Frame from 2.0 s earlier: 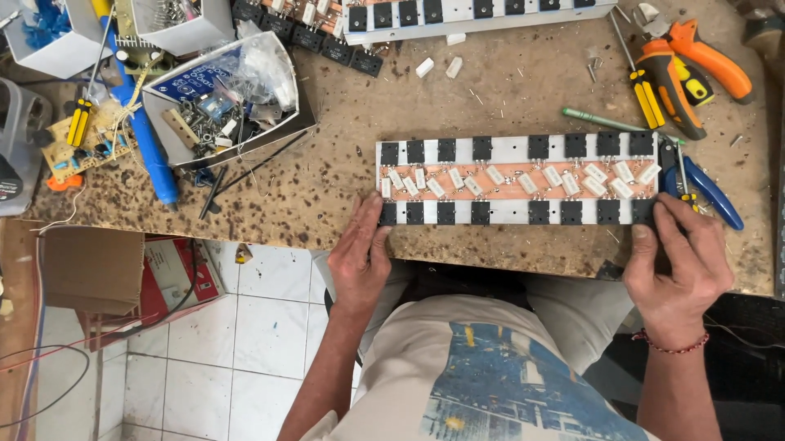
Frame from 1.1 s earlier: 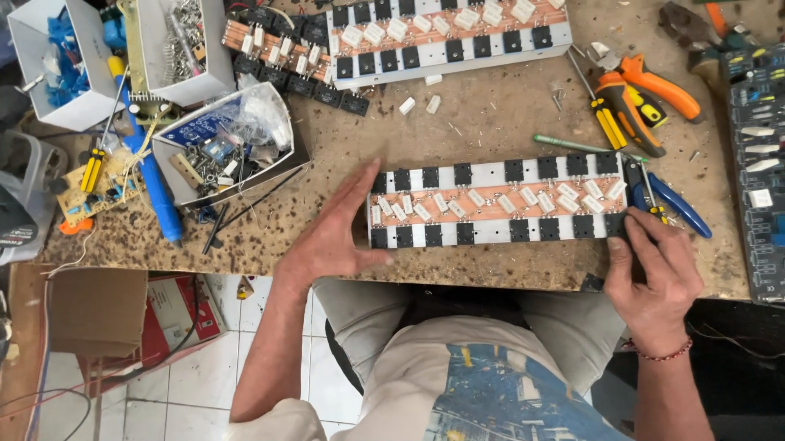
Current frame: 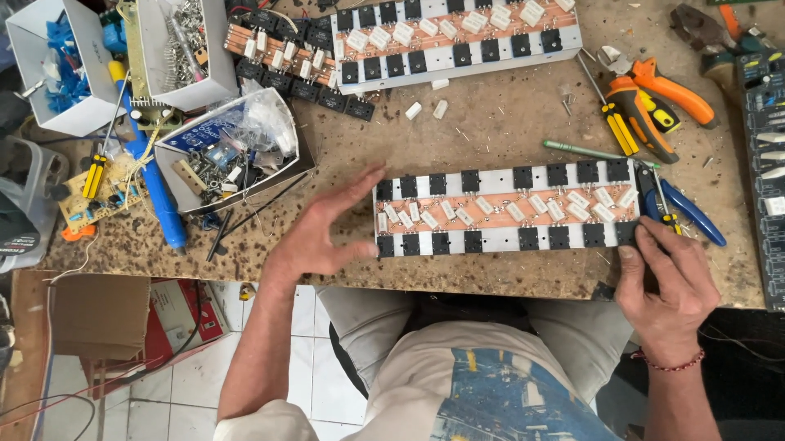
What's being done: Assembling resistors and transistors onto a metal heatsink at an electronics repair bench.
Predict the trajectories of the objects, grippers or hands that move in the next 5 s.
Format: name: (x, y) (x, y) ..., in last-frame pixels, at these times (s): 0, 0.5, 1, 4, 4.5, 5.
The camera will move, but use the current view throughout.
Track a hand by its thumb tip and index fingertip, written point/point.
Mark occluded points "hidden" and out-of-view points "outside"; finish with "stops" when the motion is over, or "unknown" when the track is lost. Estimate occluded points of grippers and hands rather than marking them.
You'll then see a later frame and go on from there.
left hand: (380, 246)/(382, 177) (394, 185)/(382, 195) (387, 179)/(377, 192) (382, 267)/(358, 184) (363, 258)/(366, 178) (395, 248)/(368, 165)

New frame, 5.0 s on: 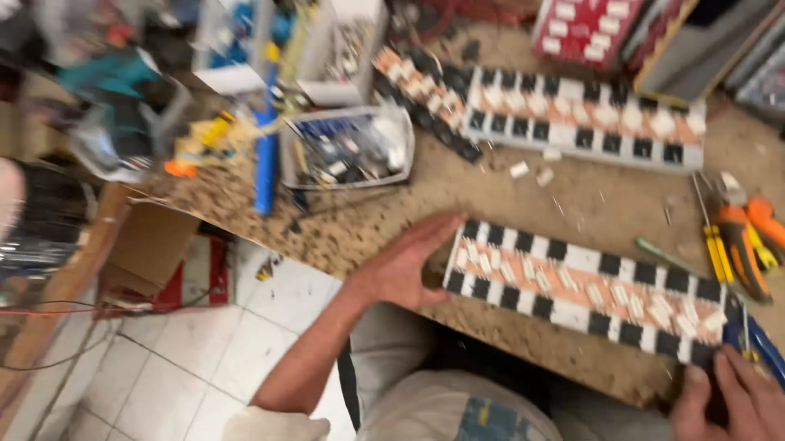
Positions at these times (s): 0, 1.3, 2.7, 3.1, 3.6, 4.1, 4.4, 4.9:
long copper circuit board with black transistors and white resistors: (584, 289) (584, 289) (564, 294) (566, 296) (568, 297) stops
left hand: (456, 297)/(466, 217) (448, 310)/(451, 217) (472, 305)/(479, 252) (472, 304)/(479, 251) (474, 302)/(480, 250) (474, 303)/(482, 250) (478, 305)/(482, 242) (485, 321)/(495, 231)
right hand: (711, 370)/(732, 359) (683, 365)/(703, 355) (515, 241)/(470, 228) (513, 237)/(474, 228) (516, 235)/(479, 227) (506, 237)/(478, 221) (537, 221)/(507, 197) (707, 308)/(709, 289)

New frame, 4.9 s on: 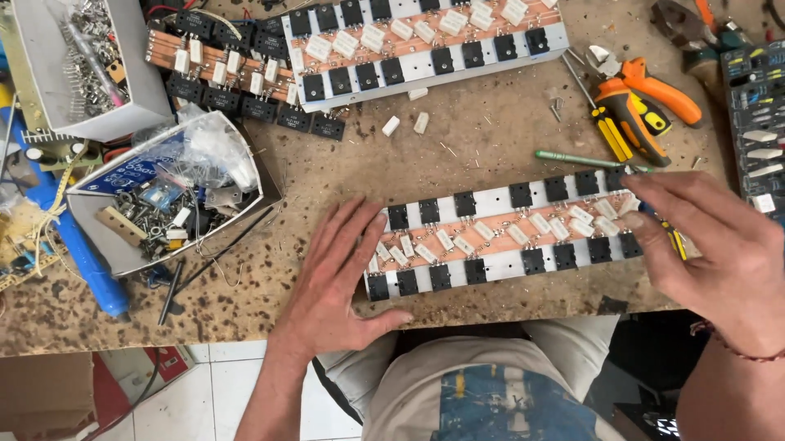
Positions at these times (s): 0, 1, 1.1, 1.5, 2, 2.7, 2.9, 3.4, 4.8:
left hand: (417, 315)/(383, 218) (427, 300)/(423, 202) (427, 301)/(424, 202) (454, 311)/(477, 192) (456, 307)/(470, 189) (414, 321)/(379, 214) (407, 320)/(358, 226) (425, 314)/(366, 218) (412, 309)/(364, 219)
right hand: (628, 208)/(625, 186) (555, 248)/(556, 218) (554, 249)/(557, 218) (587, 255)/(595, 221) (586, 261)/(599, 219) (637, 277)/(664, 240) (622, 282)/(648, 244) (554, 296)/(603, 242) (633, 250)/(663, 217)

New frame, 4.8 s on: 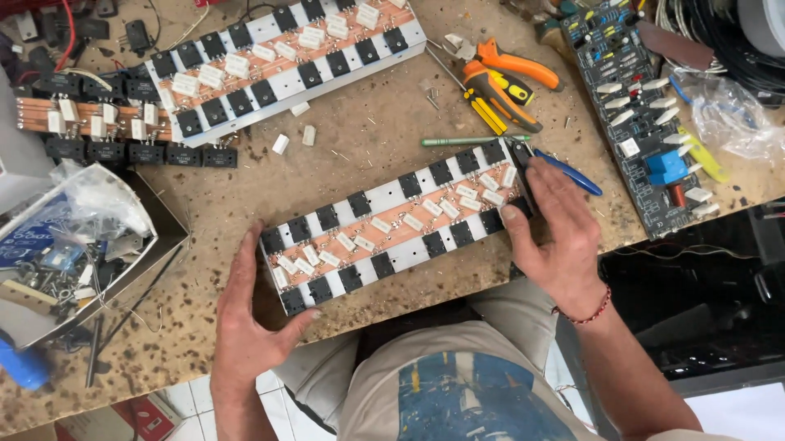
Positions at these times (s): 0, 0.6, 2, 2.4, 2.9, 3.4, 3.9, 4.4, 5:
right hand: (506, 209)/(523, 173) (497, 222)/(510, 197) (509, 229)/(515, 196) (501, 228)/(512, 192) (510, 229)/(517, 196) stops

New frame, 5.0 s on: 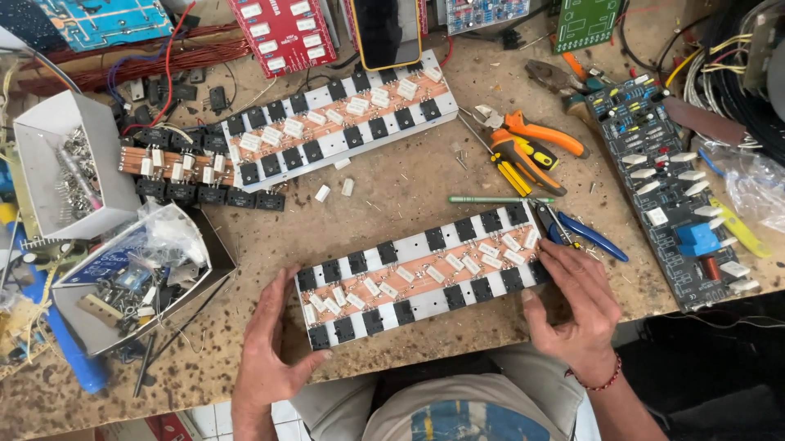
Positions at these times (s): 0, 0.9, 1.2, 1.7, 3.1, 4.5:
right hand: (528, 288)/(538, 257) (527, 289)/(536, 256) (525, 289)/(536, 255) (527, 287)/(536, 254) (523, 284)/(537, 254) (465, 316)/(472, 286)

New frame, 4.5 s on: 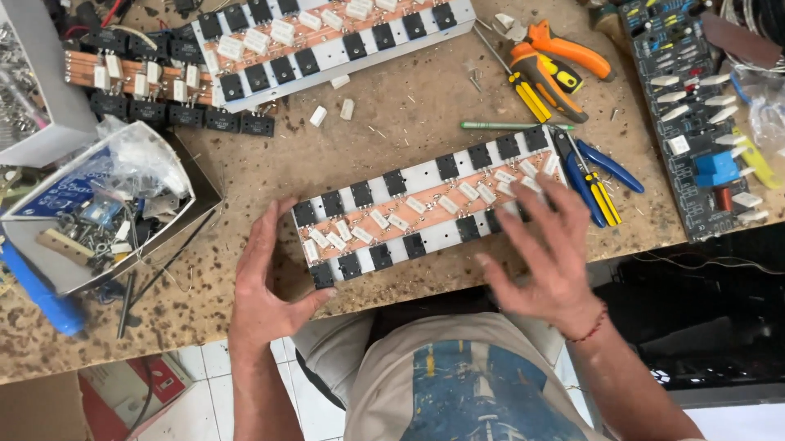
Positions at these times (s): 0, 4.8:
long copper circuit board with black transistors and white resistors: (427, 206) (378, 74)
right hand: (480, 250)/(490, 217) (433, 233)/(477, 82)

